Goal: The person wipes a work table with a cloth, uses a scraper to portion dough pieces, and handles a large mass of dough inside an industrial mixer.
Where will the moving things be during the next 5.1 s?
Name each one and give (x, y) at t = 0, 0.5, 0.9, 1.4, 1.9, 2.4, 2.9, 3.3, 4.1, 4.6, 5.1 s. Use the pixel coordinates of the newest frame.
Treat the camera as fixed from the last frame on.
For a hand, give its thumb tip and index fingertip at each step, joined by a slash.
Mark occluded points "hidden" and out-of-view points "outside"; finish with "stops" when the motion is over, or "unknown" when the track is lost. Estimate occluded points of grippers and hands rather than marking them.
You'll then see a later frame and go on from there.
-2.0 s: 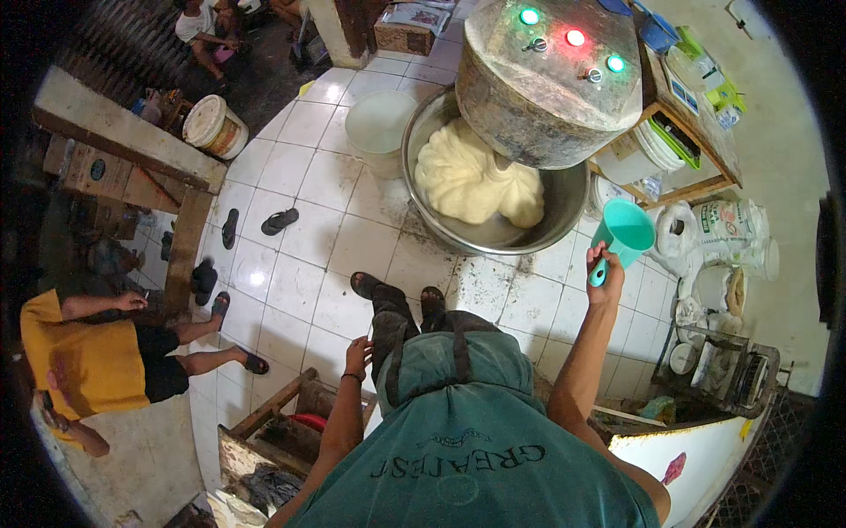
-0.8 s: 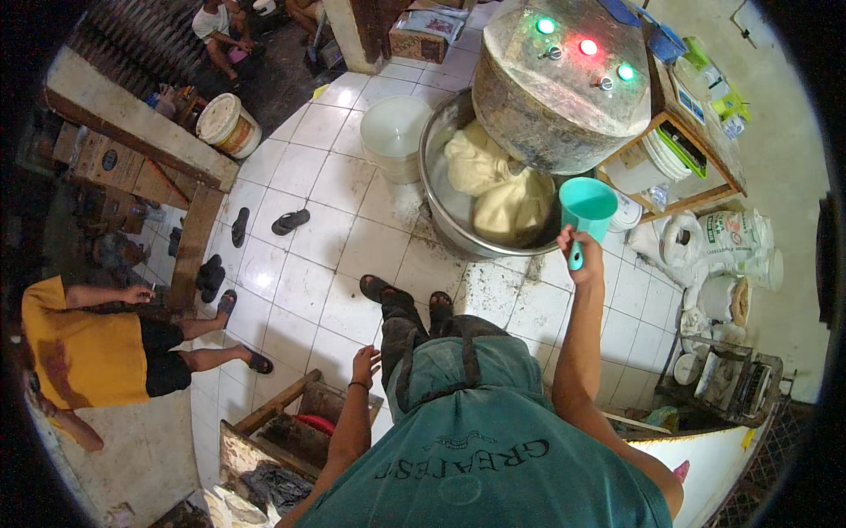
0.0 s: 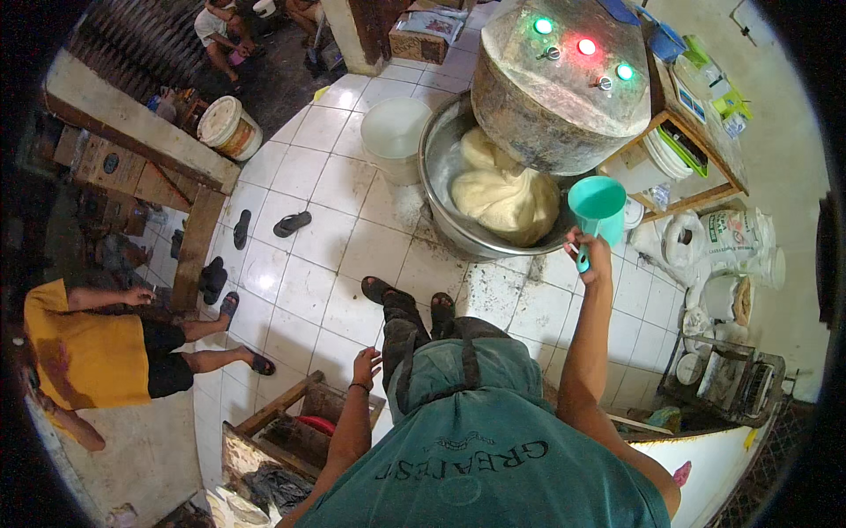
teal plastic water dipper: (598, 211) (626, 223) (596, 214) (624, 223) (583, 209) (624, 224) (629, 238) (629, 232) (617, 218) (622, 231) (608, 221)
right hand: (580, 238)/(581, 226) (604, 242)/(606, 231) (577, 245)/(579, 231) (600, 242)/(603, 231) (565, 239)/(569, 226) (610, 245)/(608, 234) (608, 254)/(611, 244) (596, 249)/(604, 239) (609, 242)/(606, 232) (614, 249)/(611, 239) (602, 246)/(599, 236)

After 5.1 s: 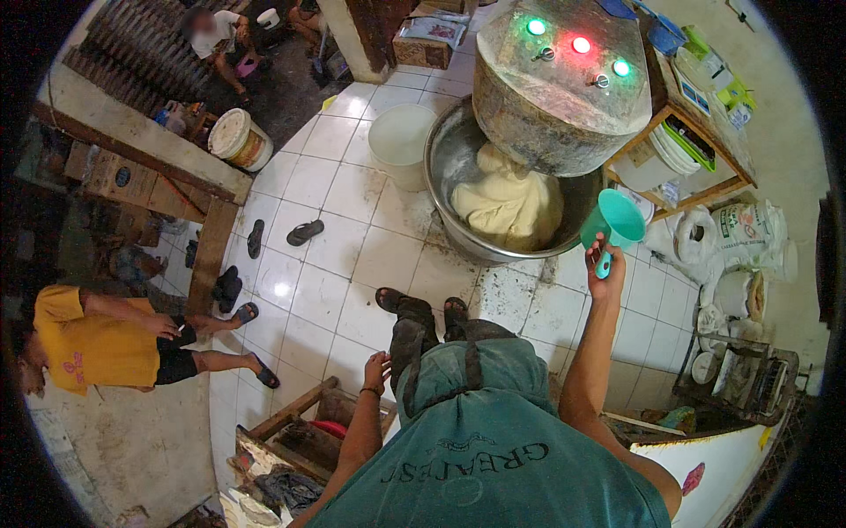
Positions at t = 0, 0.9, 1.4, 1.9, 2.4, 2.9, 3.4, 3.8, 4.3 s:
teal plastic water dipper: (613, 222) (605, 221) (608, 219) (610, 223) (607, 223) (601, 221) (572, 213) (617, 221) (581, 213)
right hand: (608, 247)/(605, 237) (586, 254)/(588, 240) (590, 252)/(591, 239) (593, 253)/(595, 240) (590, 256)/(592, 242) (574, 255)/(578, 242) (550, 248)/(555, 235) (590, 251)/(598, 238) (556, 248)/(563, 234)

